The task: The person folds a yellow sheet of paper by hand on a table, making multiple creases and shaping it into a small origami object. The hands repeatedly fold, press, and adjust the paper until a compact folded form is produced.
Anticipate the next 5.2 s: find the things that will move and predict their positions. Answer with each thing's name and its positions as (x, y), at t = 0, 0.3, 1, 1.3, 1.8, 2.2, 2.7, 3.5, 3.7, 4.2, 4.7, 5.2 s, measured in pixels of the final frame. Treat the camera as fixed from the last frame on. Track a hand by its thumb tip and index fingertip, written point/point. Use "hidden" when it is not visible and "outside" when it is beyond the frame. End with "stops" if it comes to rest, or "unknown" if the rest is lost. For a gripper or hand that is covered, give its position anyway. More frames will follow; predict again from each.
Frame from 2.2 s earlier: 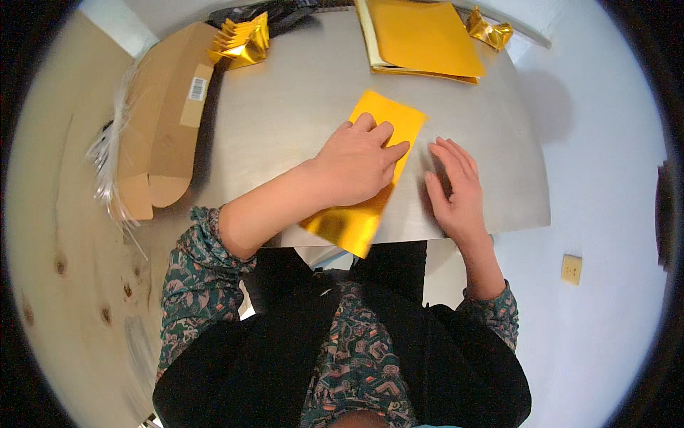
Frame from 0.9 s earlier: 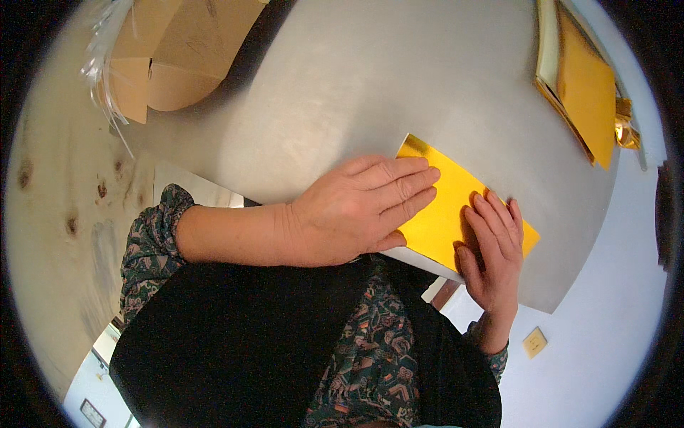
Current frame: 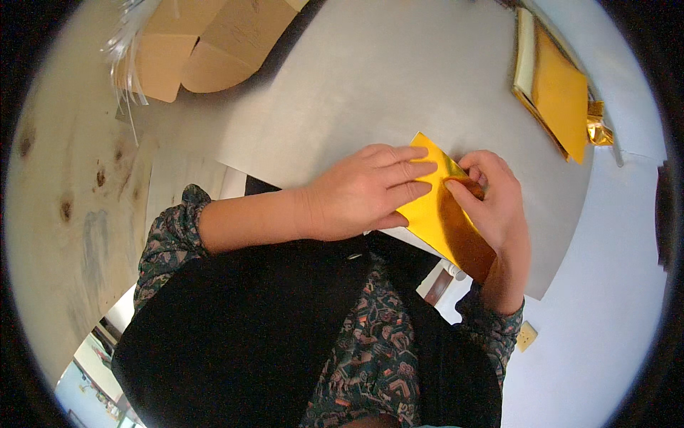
gold-yellow foil paper sheet: (444, 209) (443, 224) (469, 267) (479, 269) (479, 265) (480, 265) (478, 262) (474, 269) (473, 267) (465, 248) (474, 238) (475, 235)
left hand: (397, 220)/(430, 181) (420, 182)/(423, 127) (487, 241)/(487, 227) (492, 245)/(492, 231) (487, 240)/(486, 228) (492, 240)/(489, 230) (491, 239)/(486, 233) (492, 237)/(498, 221) (492, 233)/(498, 218) (469, 197)/(476, 182) (351, 102)/(356, 90) (331, 82)/(344, 77)
right hand: (456, 185)/(464, 170) (460, 199)/(472, 194) (509, 244)/(511, 236) (512, 247)/(517, 242) (512, 247)/(516, 240) (513, 246)/(517, 239) (513, 242)/(514, 236) (510, 245)/(514, 238) (510, 247)/(514, 240) (505, 249)/(510, 239) (540, 262)/(541, 257) (542, 261)/(543, 255)

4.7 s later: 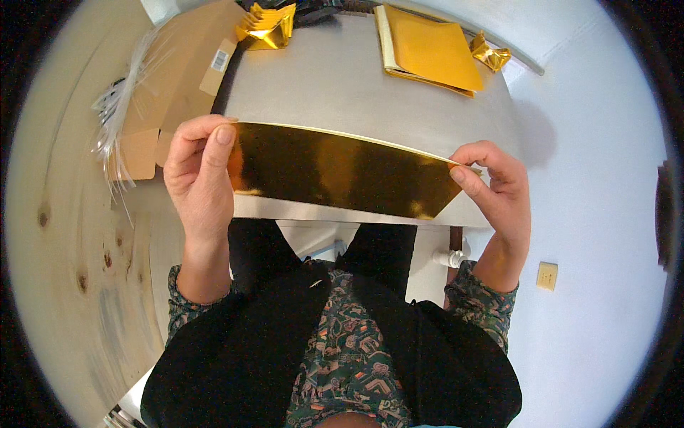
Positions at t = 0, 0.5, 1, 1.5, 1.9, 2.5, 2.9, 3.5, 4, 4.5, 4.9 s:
gold-yellow foil paper sheet: (342, 171) (352, 173) (365, 165) (381, 146) (381, 149) (384, 151) stops
left hand: (222, 131)/(224, 125) (216, 128)/(222, 123) (243, 121)/(249, 122) (317, 115)/(309, 114) (331, 127)/(354, 108) (366, 138)/(372, 123) (369, 142)/(381, 126) (370, 136)/(385, 123) (374, 135)/(387, 124) (380, 135)/(391, 126) (382, 133)/(392, 124)
right hand: (453, 170)/(452, 167) (463, 172)/(461, 167) (466, 152)/(463, 150) (443, 130)/(442, 131) (439, 135)/(444, 136) (439, 134)/(443, 135) (440, 134)/(443, 128) (367, 197)/(366, 161) (340, 204)/(342, 162) (317, 207)/(324, 166) (311, 204)/(315, 164)

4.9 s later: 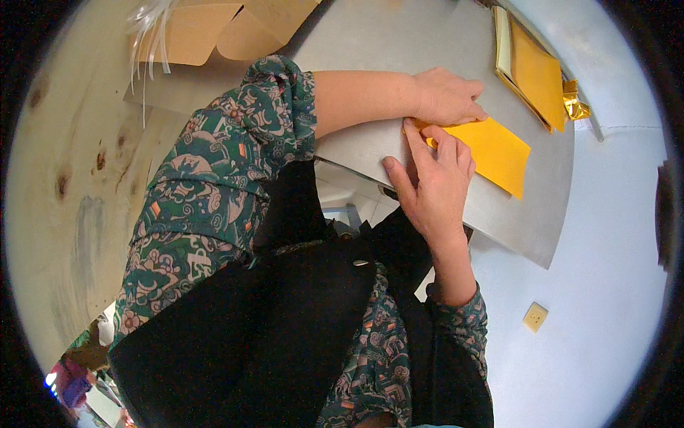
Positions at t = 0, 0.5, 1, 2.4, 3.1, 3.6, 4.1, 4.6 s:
gold-yellow foil paper sheet: (471, 146) (472, 146) (471, 141) (476, 134) (470, 130) (464, 126) (476, 109) (473, 101)
left hand: (472, 124)/(481, 120) (471, 121)/(482, 120) (464, 118)/(477, 117) (486, 136)/(483, 119) (465, 135)/(472, 103) (463, 140)/(470, 106) (477, 151)/(484, 110) (473, 140)/(482, 102)
right hand: (388, 164)/(411, 124) (392, 172)/(417, 130) (381, 168)/(415, 130) (427, 169)/(435, 140) (453, 192)/(472, 165) (497, 207)/(502, 188) (487, 128)/(495, 106) (472, 121)/(489, 98)

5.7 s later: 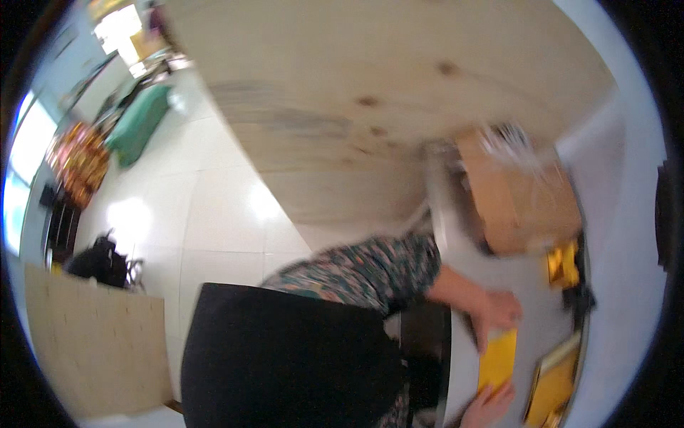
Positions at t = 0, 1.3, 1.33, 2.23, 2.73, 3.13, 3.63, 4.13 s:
gold-yellow foil paper sheet: (498, 355) (477, 382) (477, 383) (484, 384) (485, 382) stops
left hand: (475, 351)/(511, 331) (438, 365)/(465, 358) (438, 366)/(465, 359) (450, 364)/(475, 358) (448, 360)/(476, 356) (446, 357)/(473, 352) stops
right hand: (489, 384)/(510, 379) (422, 392)/(446, 381) (423, 392)/(446, 381) (456, 395)/(461, 395) (470, 388)/(470, 390) (475, 386)/(473, 388) stops

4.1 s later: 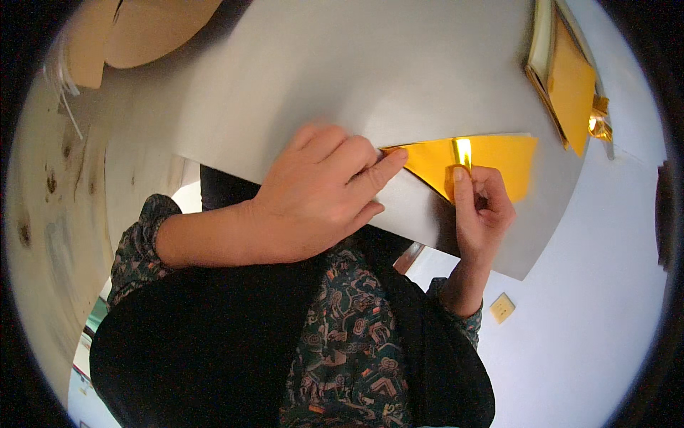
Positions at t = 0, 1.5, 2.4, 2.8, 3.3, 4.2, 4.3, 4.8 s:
left hand: (365, 203)/(397, 157) (346, 199)/(381, 155) (353, 166)/(373, 153) (381, 160)/(400, 154) (375, 133)/(420, 136) (369, 122)/(421, 119) stops
right hand: (458, 172)/(460, 176) (453, 166)/(468, 172) (441, 159)/(455, 138) (443, 158)/(457, 133) (444, 156)/(458, 132) (428, 212)/(429, 183) (442, 223)/(444, 196) (427, 216)/(451, 177)

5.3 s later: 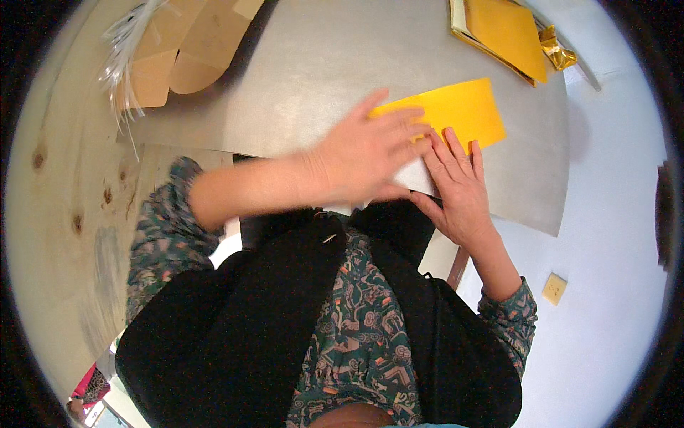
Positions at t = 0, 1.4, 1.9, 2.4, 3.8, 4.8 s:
gold-yellow foil paper sheet: (440, 120) (444, 118) (443, 117) (422, 90) (404, 123) (414, 112)
left hand: (392, 184)/(426, 132) (410, 200)/(423, 138) (404, 193)/(416, 139) (422, 212)/(440, 172) (372, 164)/(370, 151) (349, 141)/(352, 122)
right hand: (414, 195)/(424, 142) (416, 194)/(426, 139) (429, 187)/(444, 150) (440, 122)/(446, 115) (395, 171)/(400, 148) (409, 135)/(416, 136)

